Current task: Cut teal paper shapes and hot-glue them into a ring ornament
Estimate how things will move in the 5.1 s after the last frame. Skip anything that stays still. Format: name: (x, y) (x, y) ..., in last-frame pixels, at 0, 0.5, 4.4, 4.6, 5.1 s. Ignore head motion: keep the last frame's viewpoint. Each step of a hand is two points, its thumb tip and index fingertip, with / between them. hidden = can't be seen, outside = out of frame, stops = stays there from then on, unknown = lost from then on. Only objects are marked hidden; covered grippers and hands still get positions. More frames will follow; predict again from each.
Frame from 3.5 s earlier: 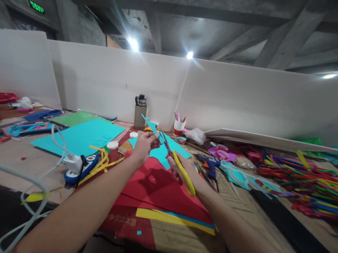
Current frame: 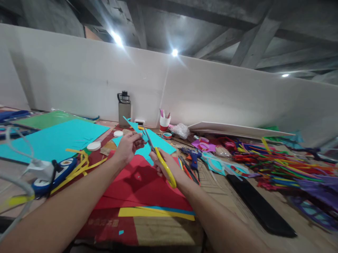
yellow and red handled scissors: (160, 157) (160, 157) (162, 177) stops
pointed teal paper scrap: (134, 126) (133, 126) (97, 123) (139, 129) (154, 137)
small teal paper piece: hidden hidden (134, 144) (138, 143) (151, 150)
left hand: (143, 134)/(139, 136) (142, 133)/(139, 135) (141, 138)/(142, 138) (145, 140)/(142, 141) (153, 145)/(152, 148)
right hand: (148, 156)/(150, 156) (149, 153)/(151, 157) (102, 122)/(97, 122) (144, 130)/(141, 127) (161, 147)/(157, 142)

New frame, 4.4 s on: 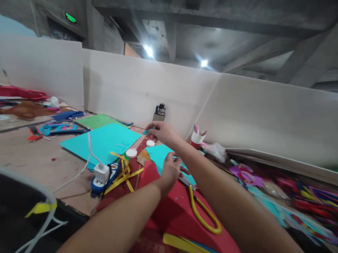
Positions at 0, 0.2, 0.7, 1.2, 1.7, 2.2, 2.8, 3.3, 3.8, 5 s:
pointed teal paper scrap: (146, 132) (186, 145) (199, 155) (204, 158) (207, 154) (208, 156) (209, 158) (208, 158) (208, 155) (198, 144)
small teal paper piece: (175, 157) (180, 158) (194, 169) (200, 172) (202, 170) (203, 170) (204, 172) (203, 173) (202, 170) (194, 162)
left hand: (183, 154)/(183, 153) (189, 157)/(185, 157) (198, 165)/(195, 167) (207, 170)/(204, 172) (207, 171)/(203, 172) (207, 172)/(202, 171) (205, 168)/(200, 172) (206, 171)/(202, 173) (207, 171)/(201, 173) (197, 160)/(191, 161)
right hand: (151, 132)/(145, 131) (194, 148)/(188, 143) (208, 169)/(203, 163) (205, 170)/(200, 170) (207, 166)/(208, 161) (206, 166)/(206, 170) (205, 165)/(206, 169) (205, 165)/(206, 172) (204, 165)/(206, 172) (206, 181)/(206, 180)

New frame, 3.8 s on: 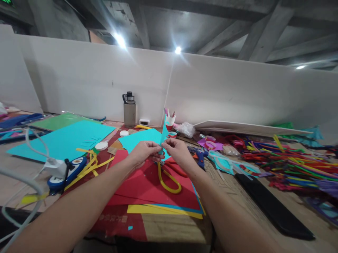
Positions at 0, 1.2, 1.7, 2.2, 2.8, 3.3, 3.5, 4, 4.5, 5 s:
yellow and red handled scissors: (168, 175) (168, 175) (164, 172) (176, 155) (174, 160) (174, 159) (173, 159) (174, 159) (176, 159) (172, 139)
pointed teal paper scrap: (165, 133) (155, 125) (153, 125) (149, 125) (156, 134) (158, 135) (158, 135) (158, 135) hidden hidden
small teal paper piece: (161, 148) (154, 142) (151, 141) (145, 137) (148, 143) (149, 143) (150, 143) (149, 145) (149, 146) (154, 135)
left hand: (164, 147)/(161, 150) (155, 139)/(151, 142) (153, 137)/(151, 141) (145, 137)/(143, 139) (149, 146)/(144, 146) (149, 147)/(145, 147) (149, 148)/(144, 147) (149, 148)/(144, 148) (150, 147)/(145, 147) (156, 136)/(152, 139)
right hand: (162, 143)/(165, 148) (165, 156)/(167, 156) (166, 172)/(166, 161) (173, 164)/(166, 153) (169, 166)/(166, 164) (169, 167)/(167, 167) (169, 167)/(168, 168) (170, 168)/(168, 168) (171, 165)/(169, 161) (161, 140)/(167, 130)

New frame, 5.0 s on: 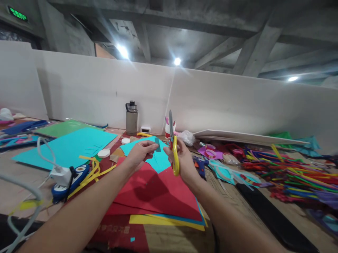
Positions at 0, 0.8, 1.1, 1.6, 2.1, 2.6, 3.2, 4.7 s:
yellow and red handled scissors: (174, 148) (172, 151) (173, 152) (169, 161) (160, 163) (160, 163) (159, 163) (165, 165)
small teal paper piece: (157, 144) (161, 147) (162, 149) (146, 137) (151, 141) (151, 141) (151, 141) (148, 137)
left hand: (159, 145)/(156, 148) (163, 149)/(159, 153) (164, 151)/(159, 153) (147, 136)/(145, 137) (148, 138)/(146, 141) (148, 138)/(147, 142) stops
right hand: (164, 149)/(169, 139) (164, 151)/(167, 144) (164, 152)/(167, 145) (160, 159)/(161, 156) (152, 161)/(153, 158) (151, 161)/(151, 157) (150, 162)/(151, 159) (156, 163)/(157, 166)

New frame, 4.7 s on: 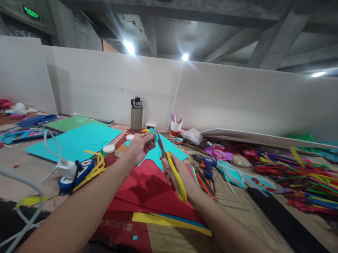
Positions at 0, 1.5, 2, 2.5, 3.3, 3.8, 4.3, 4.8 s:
yellow and red handled scissors: (170, 163) (171, 164) (170, 165) (170, 165) (170, 165) (170, 165) (173, 159) (176, 153)
small teal paper piece: (153, 134) (153, 135) (152, 135) (152, 136) (154, 139) (155, 139) (157, 142) (165, 158)
left hand: (156, 135)/(154, 137) (157, 137)/(153, 142) (157, 138)/(152, 143) (157, 137)/(152, 142) (158, 140)/(154, 143) (158, 140)/(153, 143) (160, 143)/(154, 146) (164, 163)/(163, 166)

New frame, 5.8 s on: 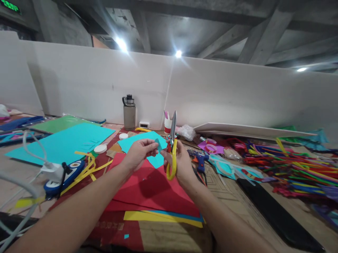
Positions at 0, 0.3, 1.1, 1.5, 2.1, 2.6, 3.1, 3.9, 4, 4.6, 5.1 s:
yellow and red handled scissors: (173, 149) (169, 154) (166, 160) (166, 160) (166, 159) (166, 160) (170, 150) (177, 146) (175, 147) (169, 156) (167, 158)
small teal paper piece: (158, 145) (148, 143) (146, 145) (145, 145) (146, 145) (144, 146) (149, 139) (161, 151) (163, 151) (149, 143) (148, 141)
left hand: (159, 144)/(156, 147) (149, 141)/(146, 143) (146, 143)/(144, 144) (147, 143)/(144, 144) (146, 144)/(145, 145) (145, 145)/(140, 145) (147, 136)/(145, 136) (162, 154)/(159, 153) (163, 153)/(162, 153) (151, 138)/(149, 143) (150, 139)/(149, 143)
right hand: (162, 150)/(167, 142) (159, 153)/(159, 150) (156, 157)/(158, 161) (155, 158)/(159, 161) (155, 159)/(160, 162) (155, 160)/(160, 163) (160, 150)/(162, 145) (165, 148)/(171, 139) (163, 150)/(170, 140) (159, 154)/(162, 152) (156, 157)/(160, 160)

